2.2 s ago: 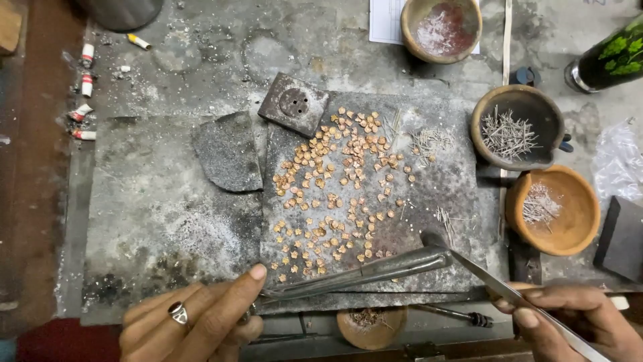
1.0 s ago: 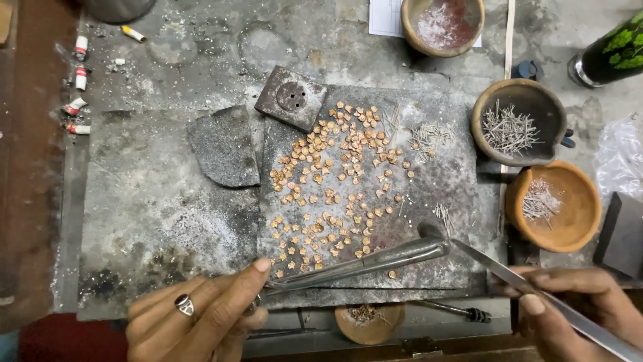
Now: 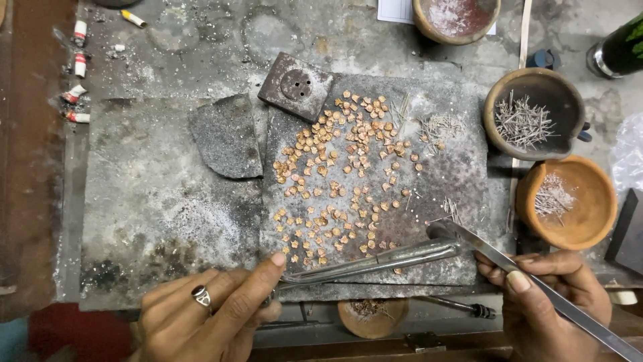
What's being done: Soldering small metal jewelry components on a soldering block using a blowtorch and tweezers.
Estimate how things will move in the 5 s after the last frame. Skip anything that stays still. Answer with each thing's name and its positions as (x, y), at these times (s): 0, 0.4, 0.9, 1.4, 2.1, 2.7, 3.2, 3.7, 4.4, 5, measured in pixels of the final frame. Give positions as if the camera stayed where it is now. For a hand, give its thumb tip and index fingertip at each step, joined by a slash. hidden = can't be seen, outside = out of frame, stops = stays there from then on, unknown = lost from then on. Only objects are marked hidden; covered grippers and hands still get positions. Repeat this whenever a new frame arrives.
metal blowtorch: (370, 263) (372, 262) (360, 260) (348, 282) (345, 295) (347, 294) (349, 292) (350, 290) (321, 263) (340, 264)
long steel tweezers: (545, 292) (545, 291) (544, 293) (508, 320) (497, 311) (497, 309) (496, 310) (495, 309) (495, 312) (551, 301)
thin silver pin: (437, 220) (438, 221) hidden hidden (413, 248) (415, 247) (413, 249) (412, 248) hidden hidden
left hand: (276, 284)/(283, 260) (283, 287)/(284, 258) (261, 277)/(266, 256) (229, 294)/(236, 272) (231, 315)/(240, 280) (244, 306)/(244, 280) (247, 309)/(246, 277) (247, 303)/(248, 277) (183, 285)/(206, 259) (226, 295)/(235, 260)
right hand: (512, 274)/(524, 269) (510, 274)/(523, 269) (511, 278)/(520, 273) (484, 310)/(494, 308) (485, 313)/(496, 307) (486, 310)/(497, 305) (483, 311)/(496, 305) (483, 311)/(495, 304) (484, 312)/(495, 304) (539, 305)/(563, 298)

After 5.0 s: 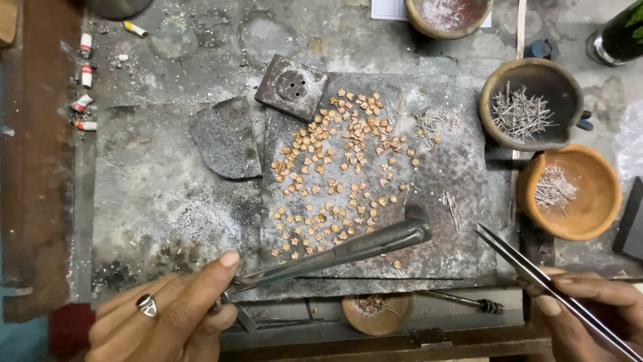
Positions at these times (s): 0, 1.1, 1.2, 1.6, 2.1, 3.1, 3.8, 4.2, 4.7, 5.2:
metal blowtorch: (334, 257) (350, 253) (353, 254) (355, 252) (355, 251) (319, 279) (331, 282) (333, 280) (325, 280) (324, 278)
long steel tweezers: (555, 292) (539, 282) (531, 278) (522, 271) (522, 270) (484, 301) (477, 296) stops
thin silver pin: hidden hidden (438, 208) (425, 209) (427, 209) hidden (407, 237) (408, 234) hidden hidden
left hand: (223, 289)/(231, 256) (248, 273)/(255, 253) (250, 272)/(257, 253) (260, 273)/(264, 250) (261, 271)/(264, 251) (207, 296)/(210, 275) (225, 300)/(229, 275) (232, 302)/(233, 274) (216, 298)/(217, 274) (214, 301)/(217, 272)
right hand: (543, 296)/(566, 288) (521, 279)/(537, 269) (509, 267)/(524, 265) (502, 264)/(514, 261) (503, 263)/(516, 260) (477, 307)/(489, 296) (473, 301)/(483, 301) (471, 301)/(484, 300) (480, 306)/(493, 298) (472, 304)/(482, 301)

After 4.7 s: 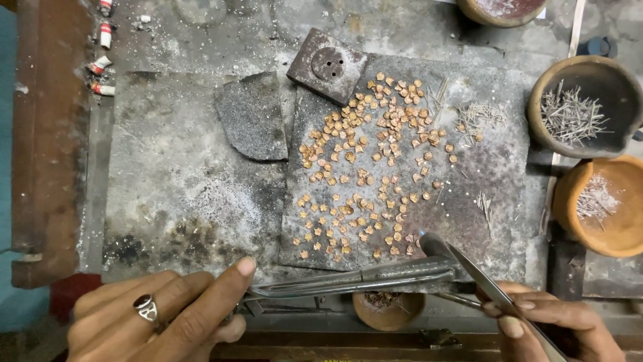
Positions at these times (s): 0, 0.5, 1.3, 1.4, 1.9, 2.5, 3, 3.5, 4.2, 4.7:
metal blowtorch: (358, 279) (358, 277) (352, 281) (351, 283) (356, 294) (359, 290) (360, 289) (339, 283) (334, 279) (351, 273)
long steel tweezers: (508, 309) (505, 307) (500, 301) (499, 301) (492, 310) (491, 312) (491, 312) (495, 316) (491, 353) (568, 303)
left hand: (240, 288)/(245, 263) (239, 291)/(245, 261) (227, 283)/(239, 259) (230, 287)/(236, 260) (236, 299)/(245, 269) (236, 297)/(248, 269) (244, 295)/(251, 267) (195, 288)/(211, 262) (197, 292)/(207, 253) (230, 284)/(236, 251)
right hand: (509, 318)/(524, 311) (500, 314)/(512, 313) (494, 311)/(508, 309) (496, 313)/(510, 304) (496, 342)/(507, 319) (482, 328)/(501, 318) (482, 330)/(498, 315) (481, 323)/(497, 311) outside/(503, 355) (550, 302)/(568, 295)

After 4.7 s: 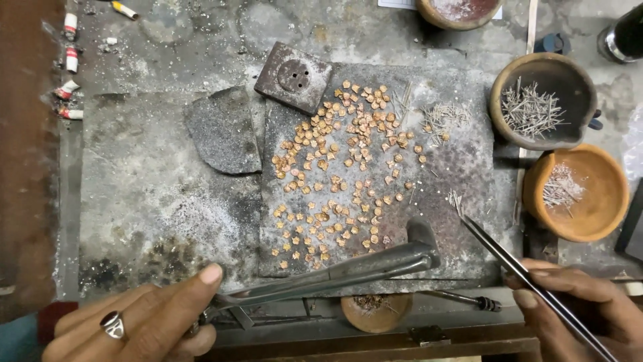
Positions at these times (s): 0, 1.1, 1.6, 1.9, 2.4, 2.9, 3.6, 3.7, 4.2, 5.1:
metal blowtorch: (329, 280) (334, 281) (359, 269) (364, 263) (364, 258) (363, 256) (317, 292) (318, 298) (322, 294) (328, 291)
long steel tweezers: (541, 292) (552, 298) (550, 296) (533, 279) (529, 278) (529, 276) (494, 299) (490, 303) (476, 300) (472, 303)
thin silver pin: hidden hidden hidden (435, 209) (432, 209) (432, 209) (424, 238) (422, 244) (402, 237) (405, 239)
left hand: (207, 301)/(209, 267) (206, 295)/(215, 271) (253, 284)/(253, 265) (265, 280)/(263, 258) (266, 275)/(267, 253) (262, 270)/(265, 254) (179, 307)/(201, 278) (186, 313)/(203, 279) (202, 307)/(212, 277) (212, 304)/(221, 276)
right hand: (524, 291)/(539, 283) (536, 292)/(547, 294) (538, 301)/(538, 294) (513, 266)/(530, 264) (507, 265)/(524, 265) (510, 265)/(524, 265) (489, 310)/(506, 307) (491, 314)/(507, 311) (469, 305)/(482, 304) (469, 311)/(482, 304)

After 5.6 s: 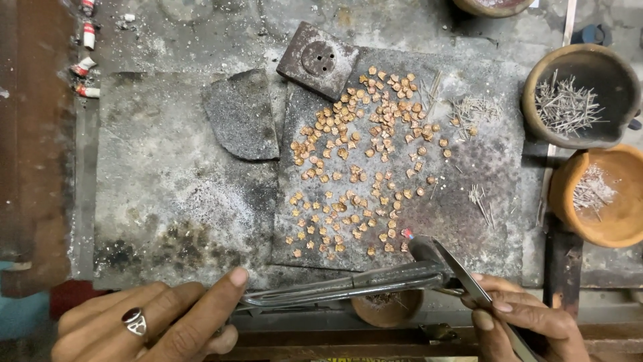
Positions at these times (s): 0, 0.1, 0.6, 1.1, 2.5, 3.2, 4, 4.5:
metal blowtorch: (349, 287) (349, 287) (315, 272) (335, 278) (391, 237) (390, 234) (392, 229) (392, 227)
long steel tweezers: (488, 304) (489, 304) (489, 306) (565, 332) (580, 282) (585, 260) (565, 259) (563, 257)
left hand: (231, 292)/(240, 265) (233, 293)/(239, 268) (171, 307)/(184, 255) (212, 324)/(218, 249) (276, 259)/(282, 235) (275, 248)/(285, 234) (288, 267)/(293, 232) (290, 264)/(292, 232)
right hand: (489, 318)/(499, 305) (487, 315)/(502, 310) (485, 314)/(499, 303) (568, 353)/(578, 328) (574, 296)/(591, 280) (578, 276)/(574, 259) (534, 245)/(551, 241) (533, 243)/(552, 237)

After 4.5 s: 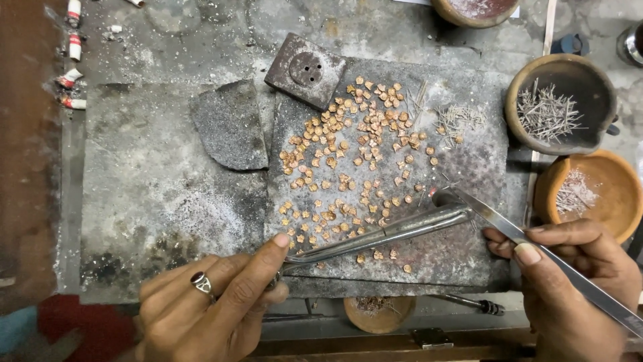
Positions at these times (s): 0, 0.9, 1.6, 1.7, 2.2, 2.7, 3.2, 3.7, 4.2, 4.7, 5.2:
metal blowtorch: (382, 234) (315, 294) (329, 311) (327, 311) (333, 308) (335, 306) (336, 305) (301, 282) (331, 266) stops
long steel tweezers: (551, 259) (513, 302) (490, 303) (489, 303) (495, 300) (494, 300) (494, 300) (511, 314) (565, 299) (568, 298) (561, 289)
thin silver pin: (442, 188) (425, 238) (402, 245) (401, 245) (405, 245) (404, 244) (405, 244) hidden hidden hidden hidden
left hand: (281, 274)/(282, 241) (180, 312)/(194, 278) (203, 317)/(210, 293) (205, 318)/(209, 293) (208, 309)/(216, 289) (215, 311)/(220, 289) (212, 316)/(222, 287) (160, 346)/(155, 268) (204, 304)/(208, 258) (208, 328)/(214, 249) (206, 304)/(210, 252)
right hand: (521, 246)/(539, 240) (502, 303)/(512, 297) (473, 306)/(484, 293) (472, 307)/(483, 291) (479, 302)/(490, 288) (478, 303)/(488, 288) (478, 301)/(488, 287) (501, 321)/(508, 306) (550, 307)/(568, 295) (554, 306)/(569, 291) (545, 295)/(561, 280)

